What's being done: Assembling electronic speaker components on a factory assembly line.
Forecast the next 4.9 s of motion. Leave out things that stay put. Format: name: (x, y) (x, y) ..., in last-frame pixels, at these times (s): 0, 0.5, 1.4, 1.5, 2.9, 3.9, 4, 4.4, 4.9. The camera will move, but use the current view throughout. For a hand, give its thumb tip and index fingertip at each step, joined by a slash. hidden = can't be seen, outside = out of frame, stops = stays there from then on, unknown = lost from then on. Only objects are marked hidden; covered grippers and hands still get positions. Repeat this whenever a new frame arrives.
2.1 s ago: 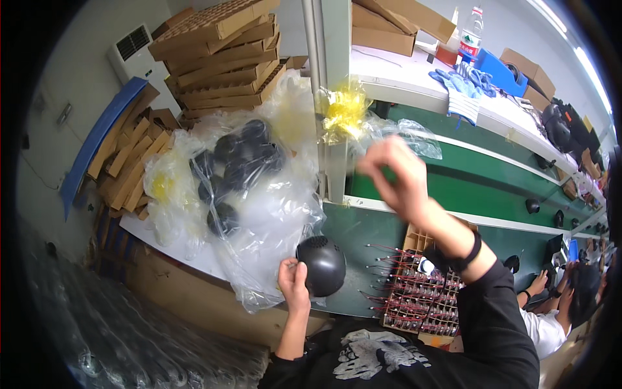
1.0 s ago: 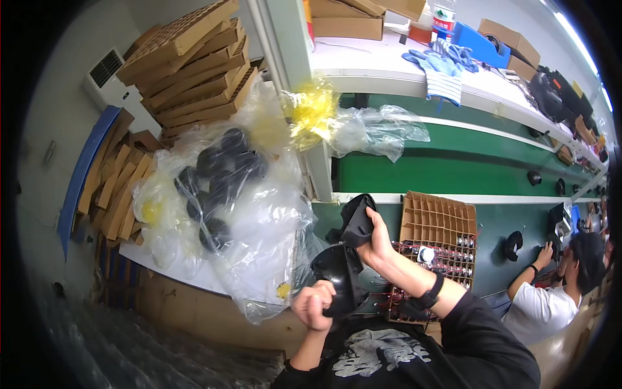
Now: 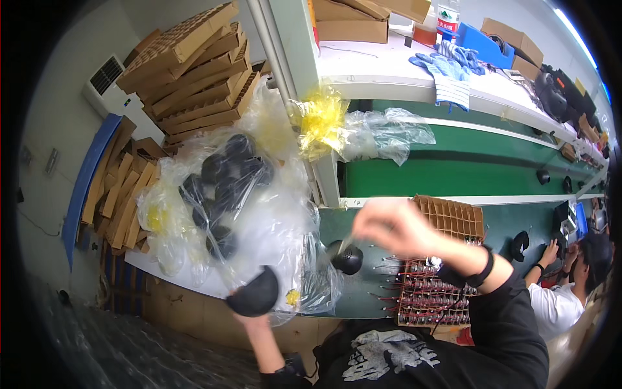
black speaker shell half with grille: (346, 258) (346, 258) (349, 256) (351, 254) (364, 273) (378, 312) (378, 313) (375, 314) (392, 316)
plain black speaker shell half: (255, 294) (313, 272) (454, 177) (459, 179) (516, 177) stops
small speaker driver with red wire: (433, 262) (433, 262) (433, 262) (433, 262) (430, 276) (369, 311) stops
left hand: (228, 292)/(238, 284) (273, 268)/(284, 268) (355, 269)/(340, 239) (355, 268)/(341, 237) (350, 281)/(347, 249) (342, 304)/(375, 282) (339, 304)/(375, 285) (335, 303)/(371, 284) unknown
right hand: (361, 235)/(359, 229) (339, 121)/(375, 93) (465, 168)/(461, 174) (466, 171)/(464, 177) (439, 280)/(431, 265) (379, 326)/(370, 302) stops

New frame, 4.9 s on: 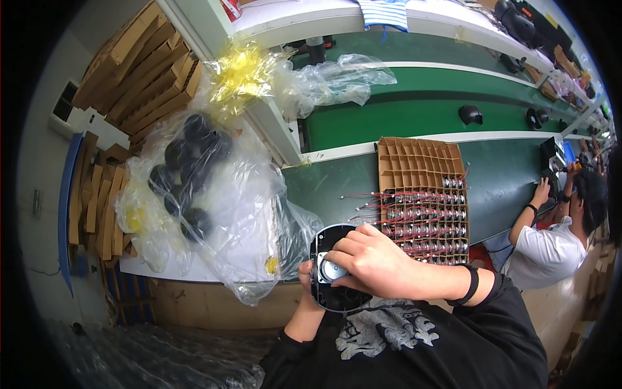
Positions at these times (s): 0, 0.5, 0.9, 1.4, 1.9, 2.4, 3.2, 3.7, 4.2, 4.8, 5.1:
black speaker shell half with grille: (354, 271) (376, 271) (445, 190) (510, 186) (506, 192) stops
black speaker shell half with grille: (195, 224) (195, 224) (195, 224) (195, 224) (199, 225) (318, 241) (305, 232) (306, 224) (269, 225) (272, 281) (296, 287)
plain black speaker shell half: hidden hidden hidden hidden (193, 218) (318, 218) (306, 207) (300, 208) (249, 222) (232, 277) (293, 255)
small speaker driver with red wire: (332, 268) (353, 270) (442, 198) hidden hidden hidden hidden hidden hidden hidden hidden
right hand: (342, 281)/(333, 258) (381, 245)/(375, 233) (466, 201)/(465, 205) (509, 194)/(505, 196) (504, 219)/(501, 218) (361, 247)/(352, 207) (334, 231)/(347, 224) (330, 225)/(341, 225) (302, 166)/(320, 169) (309, 277)/(262, 235) (344, 269)/(302, 227)

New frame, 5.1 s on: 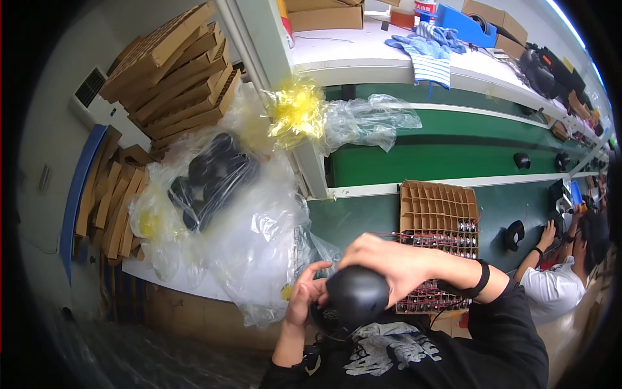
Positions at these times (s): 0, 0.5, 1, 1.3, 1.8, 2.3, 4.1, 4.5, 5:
black speaker shell half with grille: (335, 319) (347, 272) (305, 301) (303, 300) (307, 281) (275, 285) (361, 279) (372, 297) (354, 338)
plain black speaker shell half: (357, 294) (362, 214) (384, 181) (428, 158) (504, 159) stops
small speaker driver with red wire: hidden hidden hidden hidden hidden hidden hidden (467, 230) (435, 271)
left hand: (296, 286)/(325, 266) (324, 279)/(326, 277) (269, 291)/(281, 290) (265, 289)/(278, 290) (270, 267)/(284, 268) (245, 284)/(254, 279) (340, 269)/(365, 262) (353, 301)/(370, 275) (311, 308)/(350, 311)
right hand: (375, 304)/(342, 264) (374, 195)/(360, 198) (396, 169)/(391, 174) (439, 147)/(437, 168) (361, 252)/(359, 249) (308, 114)/(328, 125) (460, 229)/(460, 226) (472, 227)/(471, 226) (450, 264)/(433, 257)

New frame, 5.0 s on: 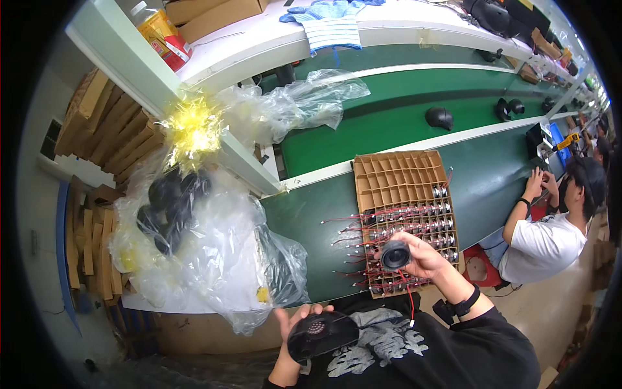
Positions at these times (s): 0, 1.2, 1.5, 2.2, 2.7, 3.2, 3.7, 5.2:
black speaker shell half with grille: (322, 336) (256, 330) (285, 284) (323, 288) (327, 289) (330, 290) (358, 284) (481, 181)
small speaker driver with red wire: (395, 256) (389, 264) (333, 286) (323, 285) (326, 287) (324, 289) (356, 284) hidden
left hand: (274, 312)/(310, 310) (233, 334)/(275, 312) (287, 301)/(293, 262) (305, 301)/(325, 270) (309, 304)/(327, 270) (309, 306)/(325, 268) (335, 288)/(360, 263) (185, 241)/(179, 233)
right hand: (409, 246)/(390, 240) (394, 275)/(386, 252) (342, 301)/(331, 281) (334, 304)/(332, 287) (338, 307)/(339, 290) (338, 306)/(334, 288) (374, 259)/(369, 252) (485, 214)/(477, 215)

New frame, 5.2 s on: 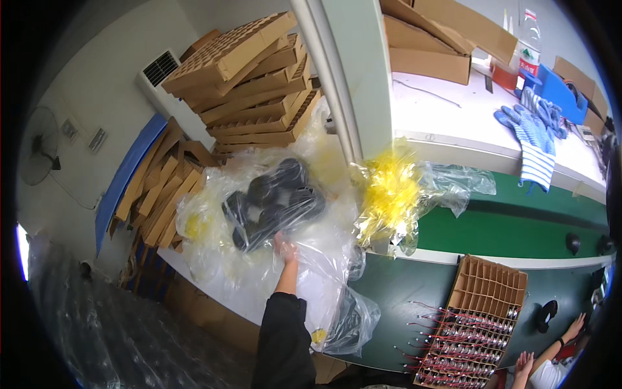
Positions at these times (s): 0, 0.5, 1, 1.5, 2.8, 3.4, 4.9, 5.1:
black speaker shell half with grille: (273, 220) (301, 224) (362, 330) (390, 379) (388, 341) (378, 309) (367, 341) (370, 345)
plain black speaker shell half: (273, 220) (301, 224) (363, 332) (389, 382) (376, 334) (377, 311) (370, 339) (373, 343)
left hand: (285, 237)/(285, 228) (312, 228)/(299, 219) (344, 329)/(346, 321) outside/(370, 386) (375, 355)/(358, 329) (353, 293)/(358, 282) (327, 339)/(338, 314) (326, 341)/(341, 320)
right hand: (533, 356)/(527, 353) (541, 366)/(539, 363) (435, 350)/(438, 338) (412, 381)/(415, 359) (409, 350)/(416, 353) (376, 375)/(390, 379) (387, 360)/(394, 346) (386, 365)/(390, 355)

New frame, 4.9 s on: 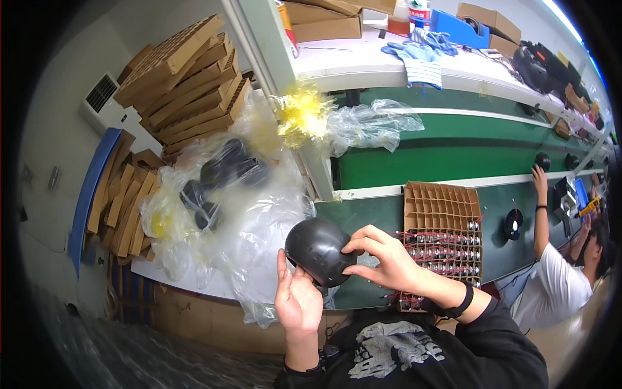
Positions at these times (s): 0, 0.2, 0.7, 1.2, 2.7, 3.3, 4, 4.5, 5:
black speaker shell half with grille: (319, 253) (322, 255) (325, 256) (317, 245) (278, 243) (307, 267) (378, 244) (369, 234) (376, 206)
plain black speaker shell half: (321, 249) (324, 251) (329, 252) (329, 242) (293, 259) (314, 289) (355, 305) (348, 285) (365, 288)
left hand: (284, 270)/(285, 247) (284, 272)/(289, 249) (303, 280)/(294, 252) (328, 274)/(286, 251) (287, 254)/(253, 238) (304, 282)/(282, 251) (314, 281)/(333, 271) (323, 279)/(321, 268) (378, 303)/(353, 270)
right hand: (349, 270)/(347, 250) (351, 275)/(348, 259) (352, 271)/(356, 256) (357, 254)/(361, 251) (374, 186)/(380, 194) (291, 167)/(304, 144) (389, 241)/(370, 229) (381, 226)/(364, 229) (399, 201)/(387, 192)

